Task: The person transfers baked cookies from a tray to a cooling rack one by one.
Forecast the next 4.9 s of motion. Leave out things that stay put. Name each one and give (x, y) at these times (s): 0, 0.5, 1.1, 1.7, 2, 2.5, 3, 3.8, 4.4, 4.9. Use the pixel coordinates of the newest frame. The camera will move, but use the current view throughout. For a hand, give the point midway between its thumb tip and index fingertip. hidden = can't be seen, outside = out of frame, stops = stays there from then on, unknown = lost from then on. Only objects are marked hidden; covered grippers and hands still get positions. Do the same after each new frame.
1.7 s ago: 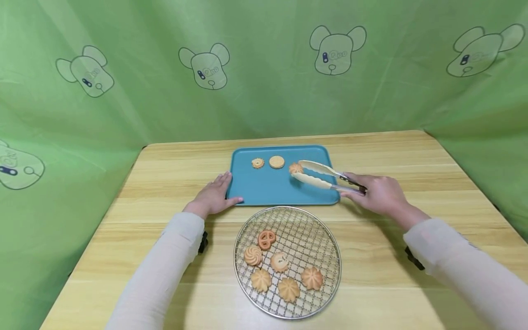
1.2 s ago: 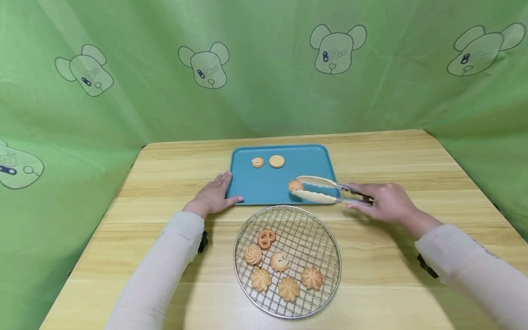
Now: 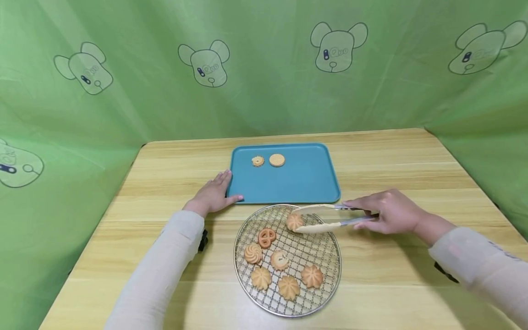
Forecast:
metal tongs with cream tips: (335, 216) (338, 230) (340, 236) (338, 224) (336, 217) (332, 201) (323, 187) (312, 179) (307, 175) (305, 173)
ridged flower-shaped cookie: (295, 222) (299, 240) (301, 248) stops
right hand: (360, 215) (364, 226) (365, 230) (363, 221) (360, 215) (354, 202) (345, 189) (334, 179) (325, 175) (323, 173)

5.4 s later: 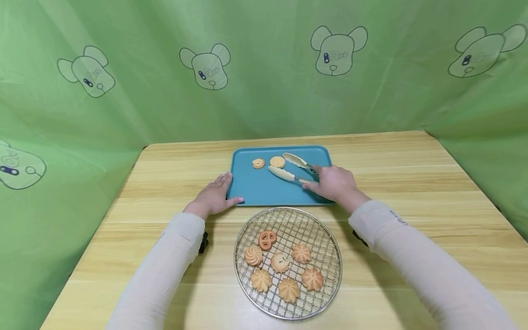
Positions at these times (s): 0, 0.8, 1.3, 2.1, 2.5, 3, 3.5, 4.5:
metal tongs with cream tips: (303, 174) (302, 173) (307, 172) (318, 187) (323, 196) (327, 209) (327, 214) (328, 214)
flat round biscuit: (277, 162) (278, 163) (282, 160) (285, 180) (287, 193) (288, 210) (288, 221) (289, 230)
right hand: (320, 174) (322, 175) (331, 176) (344, 190) (348, 199) (351, 209) stops

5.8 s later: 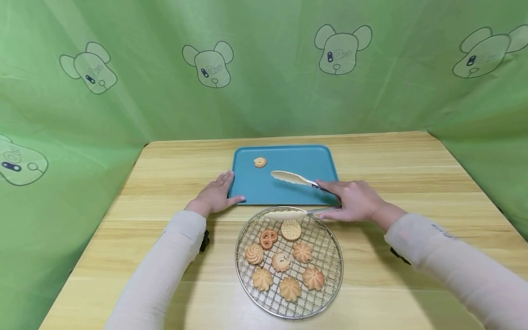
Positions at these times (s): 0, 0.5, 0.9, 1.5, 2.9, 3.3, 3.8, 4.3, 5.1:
metal tongs with cream tips: (309, 198) (302, 190) (295, 183) (292, 179) (283, 173) (284, 173) (286, 171) (292, 169) (304, 183)
small cookie with dark specks: (260, 162) (260, 162) (260, 162) (260, 162) (260, 162) (261, 163) (262, 161) (264, 158) (269, 174)
right hand: (330, 198) (320, 190) (312, 184) (309, 177) (301, 175) (302, 174) (305, 174) (314, 172) (329, 186)

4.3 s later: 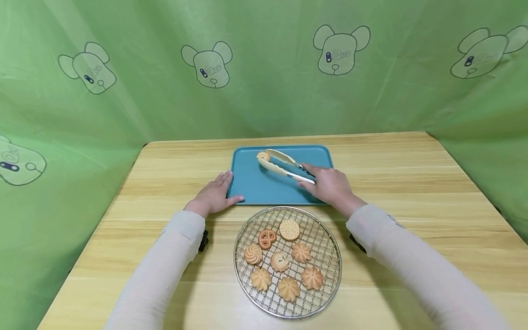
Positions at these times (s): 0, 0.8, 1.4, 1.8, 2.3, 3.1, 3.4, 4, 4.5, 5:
metal tongs with cream tips: (291, 169) (303, 183) (314, 193) (321, 197) (338, 205) (355, 217) (357, 221) (359, 226) (359, 225) (354, 216)
small cookie with dark specks: (263, 158) (268, 174) (275, 187) (281, 193) (296, 201) (311, 219) (312, 226) (315, 235) stops
right hand: (312, 172) (327, 186) (338, 196) (345, 201) (364, 208) (381, 219) (382, 221) (383, 225) (384, 224) (378, 216)

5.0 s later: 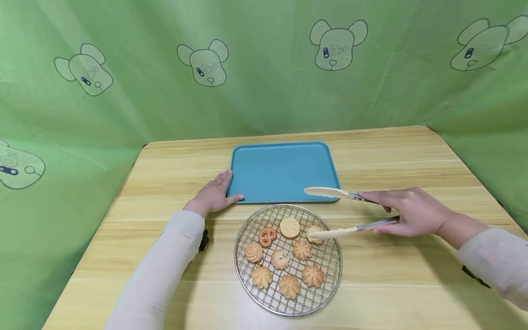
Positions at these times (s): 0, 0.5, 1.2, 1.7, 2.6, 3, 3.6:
metal tongs with cream tips: (353, 213) (348, 197) (340, 177) (345, 167) (363, 161) (364, 166) (366, 168)
right hand: (377, 212) (370, 200) (361, 180) (362, 168) (379, 164) (380, 168) (381, 171)

